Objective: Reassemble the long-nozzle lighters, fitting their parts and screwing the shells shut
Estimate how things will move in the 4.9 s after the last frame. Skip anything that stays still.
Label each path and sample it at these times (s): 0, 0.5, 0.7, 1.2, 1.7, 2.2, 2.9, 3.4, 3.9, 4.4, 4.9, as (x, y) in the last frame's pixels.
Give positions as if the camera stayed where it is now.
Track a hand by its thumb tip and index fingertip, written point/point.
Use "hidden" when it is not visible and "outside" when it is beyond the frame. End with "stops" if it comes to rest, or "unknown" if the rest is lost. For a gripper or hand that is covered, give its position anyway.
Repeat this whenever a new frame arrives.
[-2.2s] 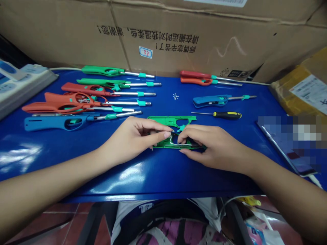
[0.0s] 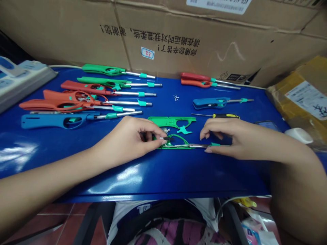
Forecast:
green lighter body with nozzle: (173, 144) (173, 144) (172, 145) (171, 145) (170, 145) (169, 145) (168, 144) (168, 146) (168, 149) stops
teal plastic trigger: (183, 130) (183, 130) (183, 140) (177, 141) (175, 140) (175, 141) (175, 140) (175, 142) (176, 145) (178, 147) (178, 147)
left hand: (166, 142)/(167, 140) (167, 140)/(169, 139) (168, 141)/(168, 140) (170, 142)/(172, 141) (167, 142)/(173, 140) (166, 141)/(172, 140) (164, 140)/(169, 137) (165, 145)/(169, 144) (165, 147)/(169, 146) (167, 149)/(170, 149) (168, 148)/(170, 147)
right hand: (205, 148)/(201, 141) (192, 134)/(190, 135) (193, 142)/(193, 145) (187, 144)/(187, 148) (185, 144)/(185, 148) (184, 145)/(184, 149) (186, 144)/(184, 147) (186, 145)/(184, 148) (188, 150)/(187, 153) (190, 151)/(192, 156) (190, 151)/(193, 157)

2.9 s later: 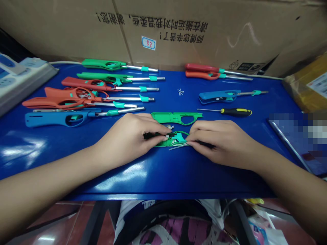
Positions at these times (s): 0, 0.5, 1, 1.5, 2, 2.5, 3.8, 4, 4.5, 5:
green lighter body with nozzle: (172, 142) (172, 144) (172, 147) (173, 148) (173, 149) (173, 150) (175, 147) stops
teal plastic trigger: (179, 137) (180, 139) (181, 143) (183, 145) (183, 146) (183, 147) (184, 143) stops
left hand: (167, 137)/(173, 134) (169, 143)/(173, 142) (168, 145)/(173, 144) (171, 147)/(175, 147) (172, 146)/(174, 145) (171, 148)/(175, 147) (173, 151)/(175, 144) (173, 153)/(175, 143) (172, 152)/(173, 146) (172, 151)/(174, 146)
right hand: (191, 142)/(189, 145) (192, 143)/(190, 146) (194, 148)/(193, 151) (196, 149)/(198, 154) (197, 150)/(199, 156) (197, 152)/(199, 157) (197, 147)/(201, 152) (196, 146)/(199, 152) (195, 138)/(202, 144) (200, 148)/(200, 152)

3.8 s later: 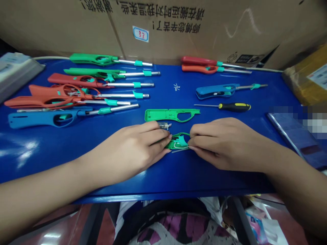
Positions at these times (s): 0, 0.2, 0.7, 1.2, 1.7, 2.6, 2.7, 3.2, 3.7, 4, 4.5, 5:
green lighter body with nozzle: (172, 145) (172, 145) (173, 144) (172, 144) (173, 144) (176, 141) (175, 140) (175, 141) (175, 141) (174, 138) stops
teal plastic trigger: (181, 142) (181, 141) (180, 140) (179, 141) (179, 140) (181, 137) (180, 137) (180, 138) (181, 137) (181, 135) (181, 135) (184, 136)
left hand: (169, 150)/(172, 142) (169, 152)/(172, 141) (168, 151)/(170, 144) (167, 150)/(170, 144) (170, 154)/(174, 141) (170, 152)/(177, 145) (169, 152)/(177, 145) (169, 152)/(175, 148) (169, 150)/(176, 138) (168, 146)/(175, 134) (169, 145)/(179, 138) (167, 139)/(172, 129)
right hand: (194, 145)/(199, 150) (193, 144)/(196, 149) (192, 136)/(200, 142) (198, 146)/(197, 150) (189, 144)/(187, 146) (196, 126)/(202, 123) (197, 125)/(202, 122) (196, 138)/(196, 138) (196, 137)/(197, 134) (189, 142)/(191, 143) (188, 138)/(180, 132) (186, 132)/(186, 129)

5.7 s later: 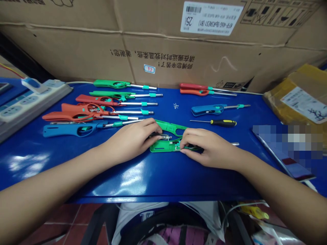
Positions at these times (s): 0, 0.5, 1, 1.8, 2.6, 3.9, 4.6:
clear gas cartridge: (163, 137) (166, 136) (171, 144) stops
left hand: (161, 137)/(161, 135) (164, 138)/(162, 138) (169, 145)/(170, 146) (169, 145)/(172, 146) (170, 146)/(172, 146) (171, 144)/(174, 142) (172, 144)/(174, 142)
right hand: (183, 151)/(182, 152) (184, 150)/(183, 152) (185, 146)/(187, 145) (184, 149)/(186, 150) (184, 149)/(185, 151) (182, 143)/(185, 146) (180, 146)/(184, 148)

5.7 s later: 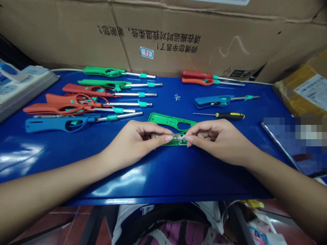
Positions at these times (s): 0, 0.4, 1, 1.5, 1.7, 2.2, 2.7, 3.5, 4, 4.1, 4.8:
green lighter body with nozzle: (175, 143) (174, 143) (174, 142) (173, 142) (173, 141) (174, 138) stops
clear gas cartridge: (174, 137) (174, 137) (169, 140) (167, 141) (167, 140) (166, 137) stops
left hand: (174, 138)/(176, 135) (173, 139)/(175, 136) (166, 140)/(170, 139) (165, 141)/(168, 139) (163, 141)/(166, 139) (160, 139)/(164, 134) (157, 137)/(159, 136) (166, 139)/(167, 131) (165, 138)/(166, 135) (164, 137)/(165, 135) (164, 138)/(163, 136)
right hand: (184, 140)/(185, 144) (184, 139)/(185, 144) (189, 143)/(177, 142) (189, 153)/(173, 144) (188, 153)/(174, 142) (190, 148)/(176, 137) (191, 149)/(176, 136) (189, 143)/(180, 132) (189, 143)/(177, 131) (189, 145)/(176, 134) (189, 150)/(173, 135)

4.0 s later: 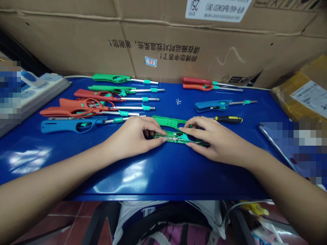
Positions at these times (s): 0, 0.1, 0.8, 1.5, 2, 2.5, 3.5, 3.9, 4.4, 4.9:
green lighter body with nozzle: (176, 139) (175, 138) (175, 138) (179, 137) (181, 138) (182, 137) (180, 139) (180, 139) (180, 143) (177, 144)
green lighter shell cover: (174, 123) (174, 123) (174, 123) (174, 123) (174, 123) (174, 123) (179, 118) (177, 129) (179, 138) (178, 139)
left hand: (167, 139)/(168, 137) (167, 138)/(167, 136) (166, 139)/(166, 137) (169, 145)/(179, 137) (167, 142)/(183, 140) (165, 143)/(181, 140) (162, 126)/(172, 113) (165, 138)/(171, 126) (165, 143)/(170, 134) (166, 144)/(171, 135)
right hand: (189, 144)/(178, 133) (190, 146)/(177, 135) (189, 151)/(175, 137) (196, 132)/(192, 130) (193, 139)/(194, 141) (200, 138)/(198, 140) (197, 118)/(197, 119) (196, 129)/(192, 124) (190, 144)/(183, 134) (190, 144)/(183, 135)

